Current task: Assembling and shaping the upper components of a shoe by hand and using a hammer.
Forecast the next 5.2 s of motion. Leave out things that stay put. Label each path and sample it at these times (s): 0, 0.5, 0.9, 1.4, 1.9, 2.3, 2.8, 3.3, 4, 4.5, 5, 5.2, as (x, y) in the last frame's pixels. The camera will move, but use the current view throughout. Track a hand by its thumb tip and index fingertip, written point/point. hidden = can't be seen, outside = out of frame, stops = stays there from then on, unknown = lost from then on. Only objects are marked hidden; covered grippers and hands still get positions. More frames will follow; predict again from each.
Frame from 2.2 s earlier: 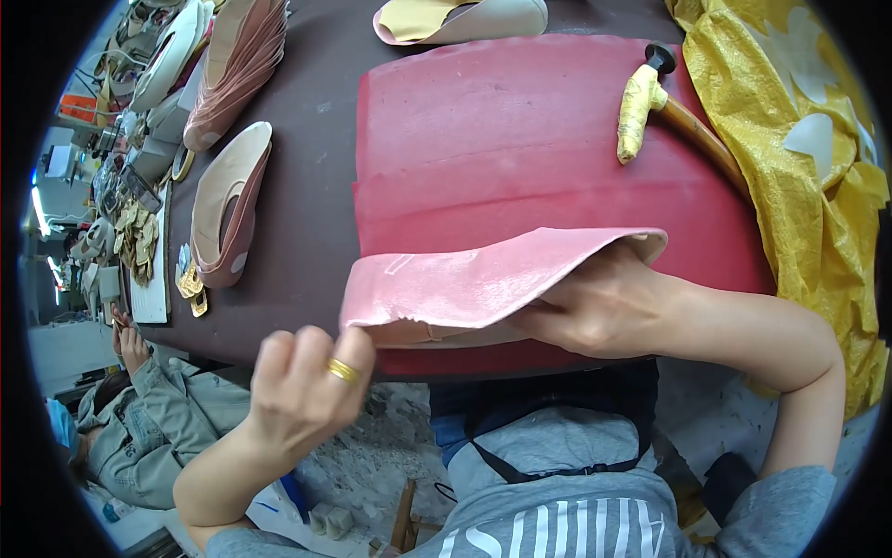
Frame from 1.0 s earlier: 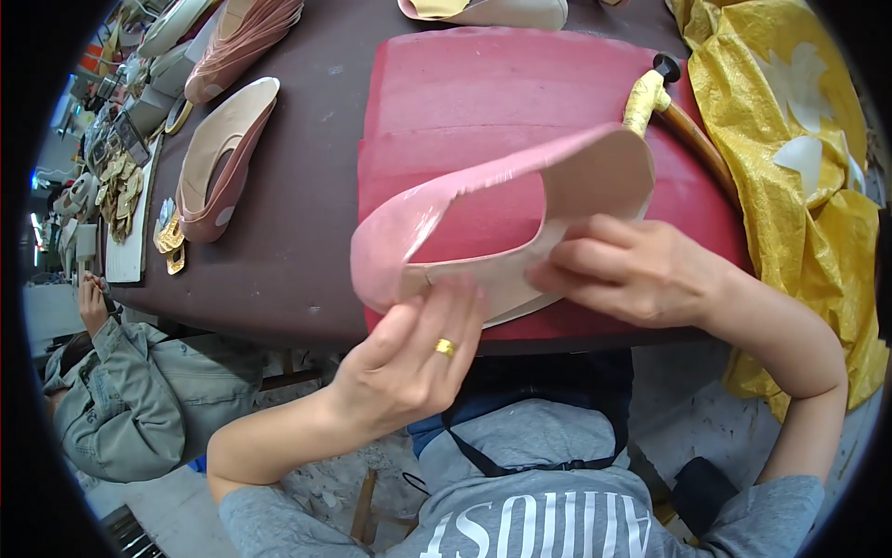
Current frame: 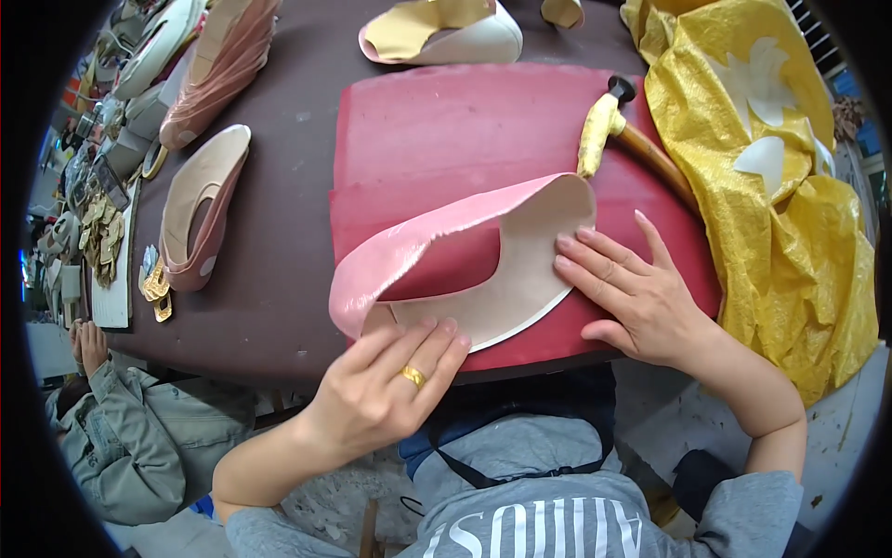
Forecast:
glossy pink shoe upper: (467, 258) (425, 283) (446, 256) (433, 215) (490, 230) (454, 241) (399, 137) (372, 238) (380, 257) (357, 229) (527, 310) (529, 315)
hammer with yellow-taped head: (630, 139) (630, 139) (630, 139) (630, 139) (630, 139) (630, 139) (630, 139) (630, 139) (630, 139) (630, 139) (630, 139) (644, 152)
left hand: (433, 351)/(461, 333) (380, 275)/(376, 258) (393, 266)/(395, 251) (444, 250)/(424, 272) (436, 337)/(427, 344) (447, 330)/(445, 313) (434, 338)/(424, 318) (419, 377)/(433, 357) (425, 383)/(428, 348) (272, 418)/(326, 303) (471, 377)/(452, 318) (425, 320)/(408, 252)
right hand: (557, 352)/(548, 281) (519, 226)/(502, 208) (510, 132)/(495, 136) (508, 149)/(484, 142) (539, 118)/(518, 111) (511, 129)/(484, 127) (461, 338)/(420, 252) (530, 322)/(501, 317) (520, 326)/(493, 318) (469, 381)/(440, 375) (612, 253)/(603, 198) (650, 170)/(648, 138)

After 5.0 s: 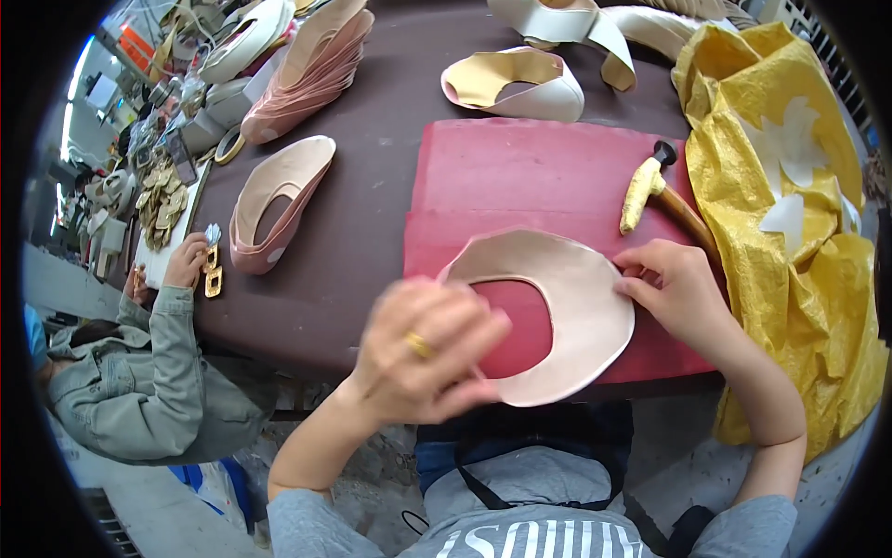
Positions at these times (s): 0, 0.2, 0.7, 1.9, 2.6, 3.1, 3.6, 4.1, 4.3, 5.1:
glossy pink shoe upper: (551, 314) (552, 313) (513, 282) (527, 262) (512, 293) (519, 286) (516, 215) (496, 163) (493, 167) (390, 247)
hammer with yellow-taped head: (672, 204) (667, 199) (679, 139) (653, 222) (621, 334) (554, 358) (742, 209) (558, 227) (559, 239) (518, 281)
left hand: (495, 361)/(488, 306) (466, 302)/(461, 247) (425, 268)/(424, 221) (501, 354)/(481, 267) (495, 397)/(511, 390) (499, 394)/(515, 387) (557, 266)/(562, 245) (460, 164)/(462, 183) (438, 182)/(442, 201) (385, 305)/(393, 306)
right hand: (629, 278)/(626, 231) (668, 211)/(667, 183) (638, 193)/(633, 164) (622, 253)/(618, 222) (599, 322)/(595, 283) (550, 346)/(525, 312) (709, 273)/(731, 219) (575, 255)/(562, 223) (579, 259)/(565, 224) (523, 301)/(507, 276)

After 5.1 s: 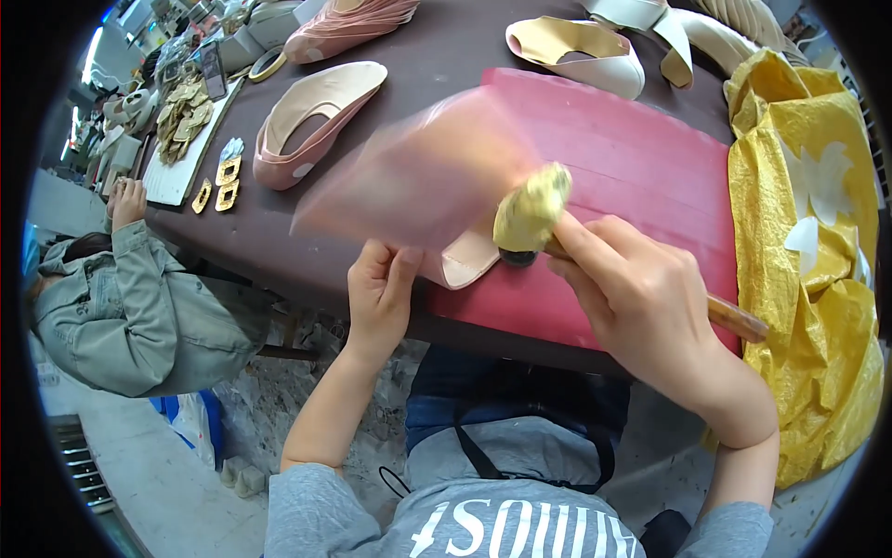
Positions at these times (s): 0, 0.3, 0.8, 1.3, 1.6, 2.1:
glossy pink shoe upper: (425, 181) (406, 236) (383, 231) (402, 165) (490, 186) (512, 266)
hammer with yellow-taped head: (564, 240) (566, 249) (526, 237) (556, 224) (705, 201) (651, 100)
left hand: (410, 243)/(417, 246) (404, 272)/(407, 265) (394, 279)/(410, 277) (359, 248)/(379, 246) (534, 274)/(527, 247) (448, 342)/(412, 319)
right hand: (565, 262)/(555, 232) (542, 279)/(529, 240) (532, 264)/(516, 226) (559, 259)/(544, 229) (701, 203)/(698, 171) (583, 277)/(576, 232)

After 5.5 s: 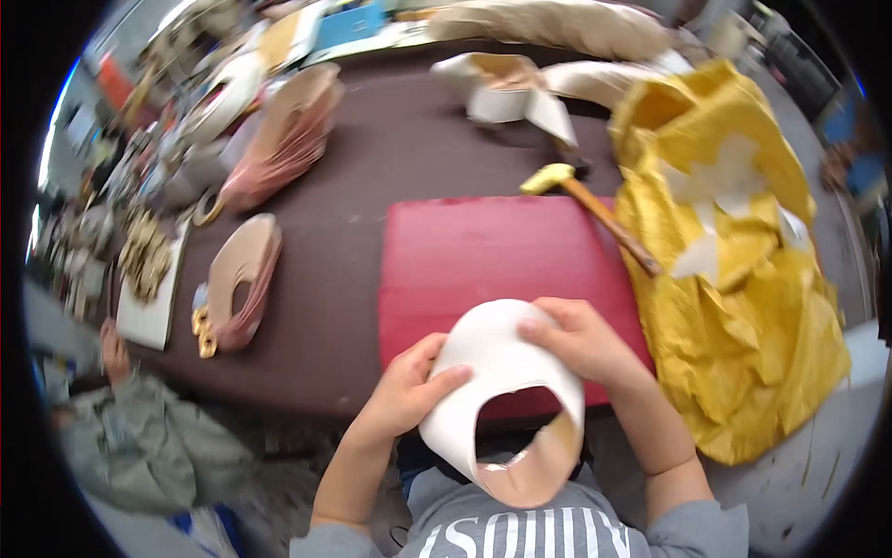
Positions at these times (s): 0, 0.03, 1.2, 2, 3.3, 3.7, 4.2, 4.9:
white-backed pink shoe upper with loose yellow lining: (505, 398) (508, 386) (576, 392) (528, 373) (506, 349) (527, 411) (463, 517) (381, 547)
left hand: (464, 362)/(462, 335) (471, 359)/(468, 332) (646, 301)/(651, 301) (491, 334)/(485, 344) (581, 409)/(578, 404) (455, 397)/(418, 383) (459, 449)/(451, 439) (427, 494)/(404, 483)
right hand: (526, 324)/(519, 319) (530, 327)/(526, 319) (697, 286)/(688, 267) (570, 341)/(573, 346) (663, 332)/(640, 329) (618, 395)/(605, 371) (510, 511)/(500, 496) (439, 497)/(436, 494)

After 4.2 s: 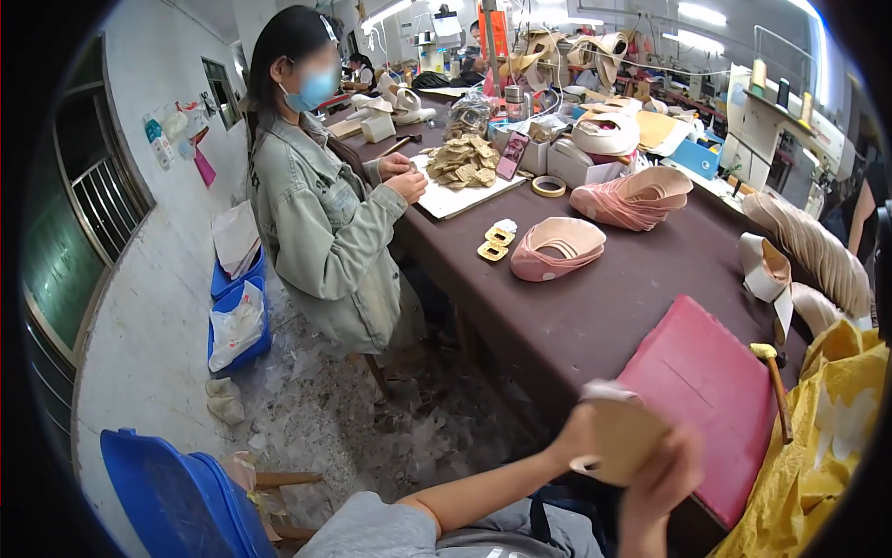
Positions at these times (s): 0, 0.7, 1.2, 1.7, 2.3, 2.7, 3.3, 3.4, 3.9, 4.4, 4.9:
white-backed pink shoe upper with loose yellow lining: (620, 435) (644, 350) (686, 351) (725, 321) (703, 321) (705, 351) (702, 304) (689, 343) (696, 343) (706, 341) (691, 341)
left hand: (624, 413)/(622, 405) (636, 385)/(648, 355) (648, 317)/(661, 305) (677, 341)/(690, 341) (659, 362)/(670, 352) (680, 387)/(687, 379) (683, 351)/(690, 347) (666, 379)/(673, 375) (671, 372)/(676, 365) (681, 371)/(693, 357) (678, 409)/(689, 390)
right hand: (672, 434)/(660, 432) (653, 383)/(681, 356) (709, 347)/(694, 351) (737, 304)/(726, 314) (712, 354)/(718, 336) (715, 406)/(718, 404) (716, 367)/(717, 360) (698, 395)/(698, 392) (701, 385)/(698, 386) (695, 378)/(696, 381) (705, 389)/(707, 389)

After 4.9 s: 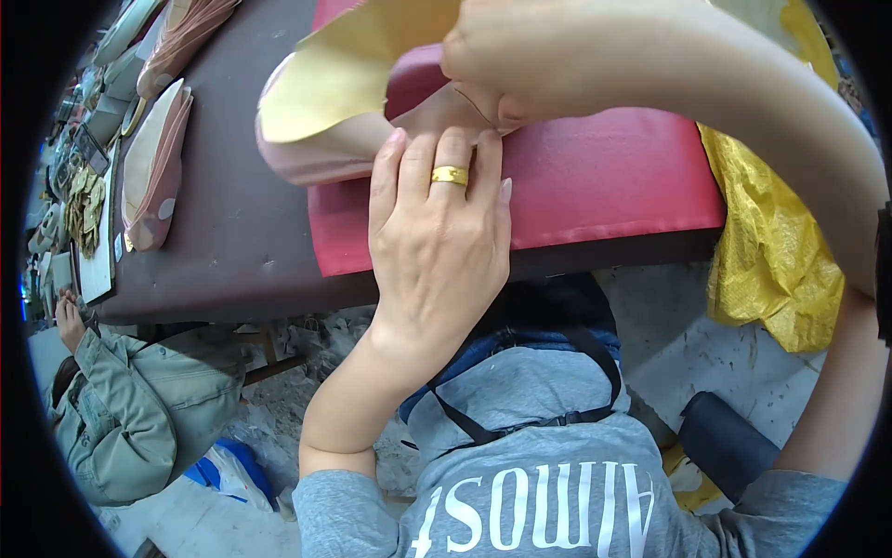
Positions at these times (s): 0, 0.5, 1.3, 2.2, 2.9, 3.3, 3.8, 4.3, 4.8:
white-backed pink shoe upper with loose yellow lining: (376, 91) (392, 84) (432, 62) (477, 46) (455, 30) (518, 28) (517, 19) (505, 51) (420, 122)
left hand: (498, 186)/(482, 140) (516, 170)/(519, 126) (511, 158)/(509, 134) (529, 139)/(533, 113) (556, 116)/(561, 87) (543, 113)/(550, 93) (581, 111)/(578, 92) (467, 201)/(470, 168) (437, 287)/(434, 217)
right hand: (508, 111)/(511, 102) (527, 98)/(517, 86) (560, 82)/(570, 90) (584, 64)/(574, 59) (582, 77)/(578, 72) (602, 70)/(592, 70) (609, 67)/(609, 69) (578, 105)/(579, 92) (509, 150)/(519, 143)

